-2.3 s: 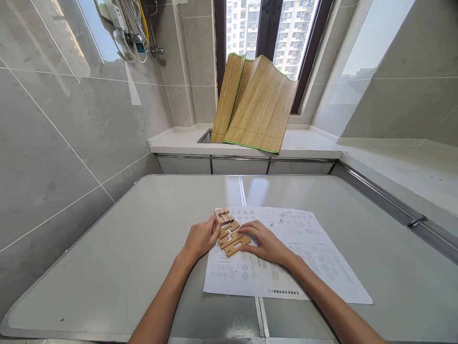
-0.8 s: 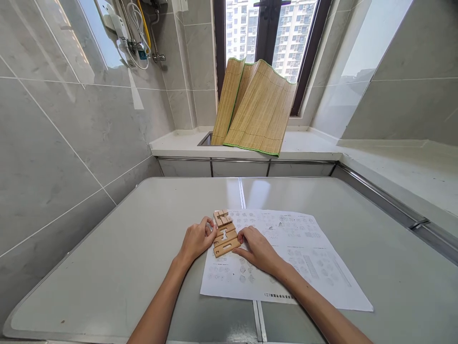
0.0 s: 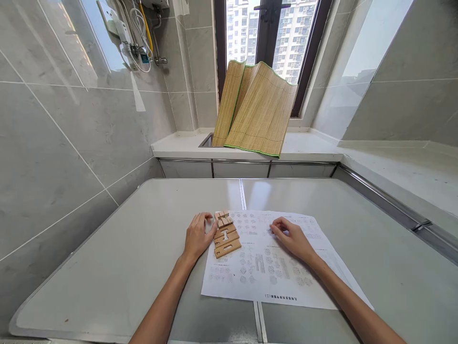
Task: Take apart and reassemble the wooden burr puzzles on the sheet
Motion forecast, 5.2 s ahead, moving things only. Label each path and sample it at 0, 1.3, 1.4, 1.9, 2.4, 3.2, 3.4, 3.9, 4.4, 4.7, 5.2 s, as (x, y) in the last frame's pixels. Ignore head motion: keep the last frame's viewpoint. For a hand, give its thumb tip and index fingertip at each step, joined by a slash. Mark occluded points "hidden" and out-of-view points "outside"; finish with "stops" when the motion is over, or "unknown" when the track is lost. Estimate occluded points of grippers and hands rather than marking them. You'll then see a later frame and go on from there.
chunky wooden burr puzzle: (223, 219) (218, 214) (227, 217) (271, 254) (267, 249) (269, 245) (269, 244) (266, 241) stops
left hand: (217, 222)/(213, 220) (226, 220)/(219, 206) (236, 224)/(230, 207) (282, 277)/(276, 241) (269, 265)/(261, 233) (272, 260)/(268, 233) (273, 263)/(267, 233) (273, 254)/(261, 227) (273, 257)/(262, 230) stops
right hand: (271, 226)/(272, 231) (274, 226)/(276, 231) (274, 227)/(275, 232) (274, 229)/(275, 233) (273, 268)/(274, 244) (273, 243)/(278, 243) (274, 237)/(273, 242) (279, 235)/(273, 236) (276, 237)/(269, 232) (275, 240)/(270, 232) (275, 244)/(273, 236)

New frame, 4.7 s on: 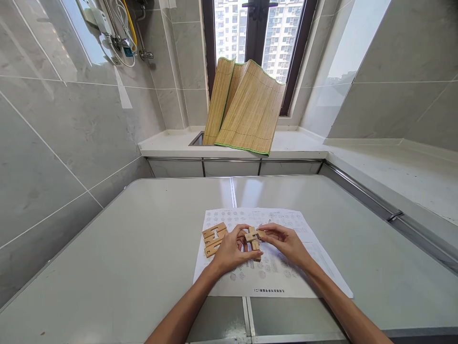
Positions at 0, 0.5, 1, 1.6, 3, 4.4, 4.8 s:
chunky wooden burr puzzle: (254, 239) (254, 239) (254, 240) (254, 241) (255, 238) (258, 239) (265, 249)
left hand: (264, 256)/(252, 231) (264, 255)/(252, 232) (262, 254)/(252, 234) (261, 255)/(253, 229) (265, 253)/(253, 230) (266, 258)/(258, 229) (270, 269)/(266, 239)
right hand: (264, 238)/(259, 230) (263, 242)/(261, 234) (265, 239)/(262, 232) (262, 242)/(257, 236) (266, 230)/(259, 233) (267, 244)/(256, 243) (267, 252)/(255, 247)

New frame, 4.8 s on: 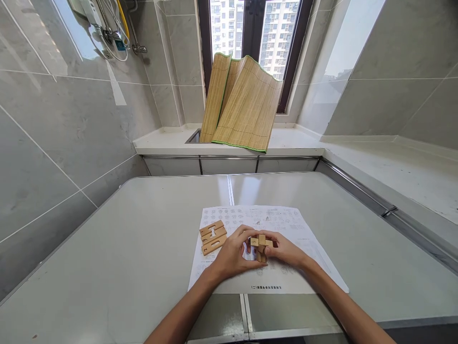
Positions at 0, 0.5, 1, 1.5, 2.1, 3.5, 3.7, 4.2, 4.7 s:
chunky wooden burr puzzle: (261, 246) (254, 238) (272, 213) (286, 213) (289, 210) stops
flat notched wooden piece: (213, 237) (213, 237) (213, 237) (213, 237) (213, 237) (209, 245) (210, 251) (211, 247) (212, 243)
flat notched wooden piece: (211, 227) (211, 227) (211, 227) (211, 227) (211, 227) (207, 258) (209, 250) (228, 228) (207, 212)
left hand: (267, 266)/(263, 236) (261, 255)/(255, 227) (252, 237)/(246, 220) (249, 233)/(250, 235) (208, 215)/(208, 222) (204, 212)/(199, 228) (205, 211)/(202, 227) (222, 221)/(220, 237) (211, 212)/(214, 218)
right hand: (264, 249)/(252, 244) (261, 230)/(266, 247) (277, 211)/(275, 226) (288, 211)/(288, 218) (268, 220)/(269, 225) (211, 263)/(215, 253) (211, 261)/(213, 259) (228, 228)/(229, 224) (218, 255)/(218, 247)

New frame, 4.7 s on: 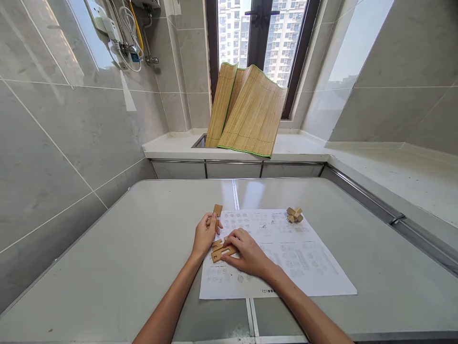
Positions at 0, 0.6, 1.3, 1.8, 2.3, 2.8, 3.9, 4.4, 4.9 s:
flat wooden piece with closed slot: (223, 253) (226, 256) (242, 223) (243, 226) (251, 219) (247, 220) (248, 220) (240, 221) (238, 223)
flat notched wooden piece: (218, 246) (218, 246) (228, 240) (228, 229) (241, 228) (239, 231) (241, 228) (235, 229) (238, 233)
flat notched wooden piece: (215, 214) (218, 226) (215, 228) stops
left hand: (217, 215)/(221, 221) (218, 224)/(219, 224) (233, 239)/(227, 237) (233, 231)/(238, 231) (240, 231)/(241, 238) stops
right hand: (224, 257)/(225, 249) (228, 262)/(232, 252) (244, 226)/(245, 233) (249, 220)/(243, 229) (249, 220)/(252, 229) (247, 224)/(243, 218) (243, 228)/(243, 212) (243, 229)/(240, 213) (247, 227)/(241, 214)

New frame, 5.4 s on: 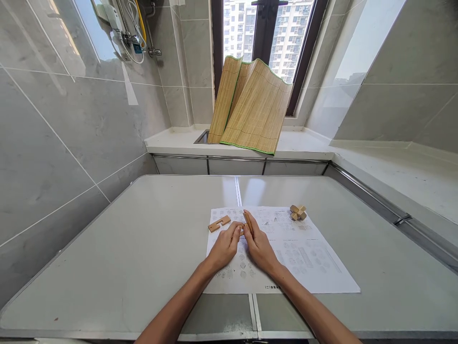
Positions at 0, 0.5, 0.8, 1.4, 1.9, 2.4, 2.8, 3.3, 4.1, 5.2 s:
flat notched wooden piece: (242, 228) (243, 227) (243, 227) (242, 226) (238, 221) (242, 216) (238, 216) (242, 223) (240, 222) (238, 219)
flat notched wooden piece: (220, 223) (220, 223) (220, 223) (220, 223) (218, 214) (223, 220) (222, 209) (238, 215) (240, 217) (242, 217)
left hand: (241, 228)/(247, 230) (241, 228)/(247, 233) (241, 227)/(246, 234) (237, 223)/(241, 230) (221, 216)/(227, 217) (222, 222)/(221, 226) (221, 210)/(227, 211) (233, 217)/(239, 211) (235, 219)/(228, 217) (236, 219)/(231, 224)
right hand: (246, 227)/(245, 210) (245, 228)/(244, 209) (247, 226)/(244, 209) (254, 219)/(247, 208) (250, 219)/(248, 224) (254, 216)/(253, 221) (248, 222)/(249, 226) (244, 227)/(244, 231) stops

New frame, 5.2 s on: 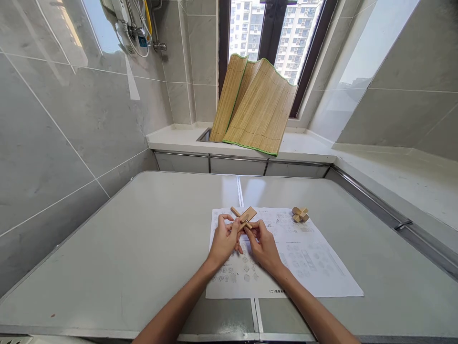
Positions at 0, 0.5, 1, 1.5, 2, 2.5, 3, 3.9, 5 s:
flat wooden piece with closed slot: (243, 221) (243, 220) (241, 216) (249, 211) (282, 205) (286, 199) stops
flat notched wooden piece: (242, 219) (242, 217) (241, 216) (249, 211) (282, 205) (286, 199) stops
flat notched wooden piece: (246, 217) (245, 216) (243, 213) (249, 211) (282, 205) (286, 199) stops
left hand: (240, 219)/(235, 223) (239, 219)/(240, 231) (236, 215)/(237, 228) (234, 215)/(238, 225) (239, 219)/(240, 228) (241, 222)/(241, 230) (235, 220)/(235, 228) (240, 229)/(239, 234) (246, 238)/(244, 244)
right hand: (246, 228)/(248, 231) (248, 229)/(247, 231) (246, 228)/(247, 232) (256, 217)/(261, 223) (284, 209)/(284, 208) (263, 213)/(263, 216) (257, 215)/(256, 221) (258, 214)/(257, 223) (265, 212)/(265, 218)

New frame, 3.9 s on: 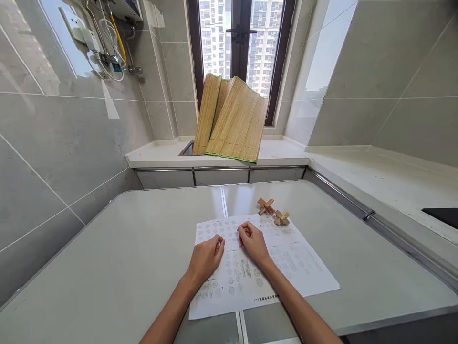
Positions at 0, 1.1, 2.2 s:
left hand: (223, 243)/(223, 249) (230, 252)/(229, 258) (229, 252)/(229, 258)
right hand: (239, 226)/(240, 235) (247, 222)/(247, 228) (285, 218)/(289, 218)

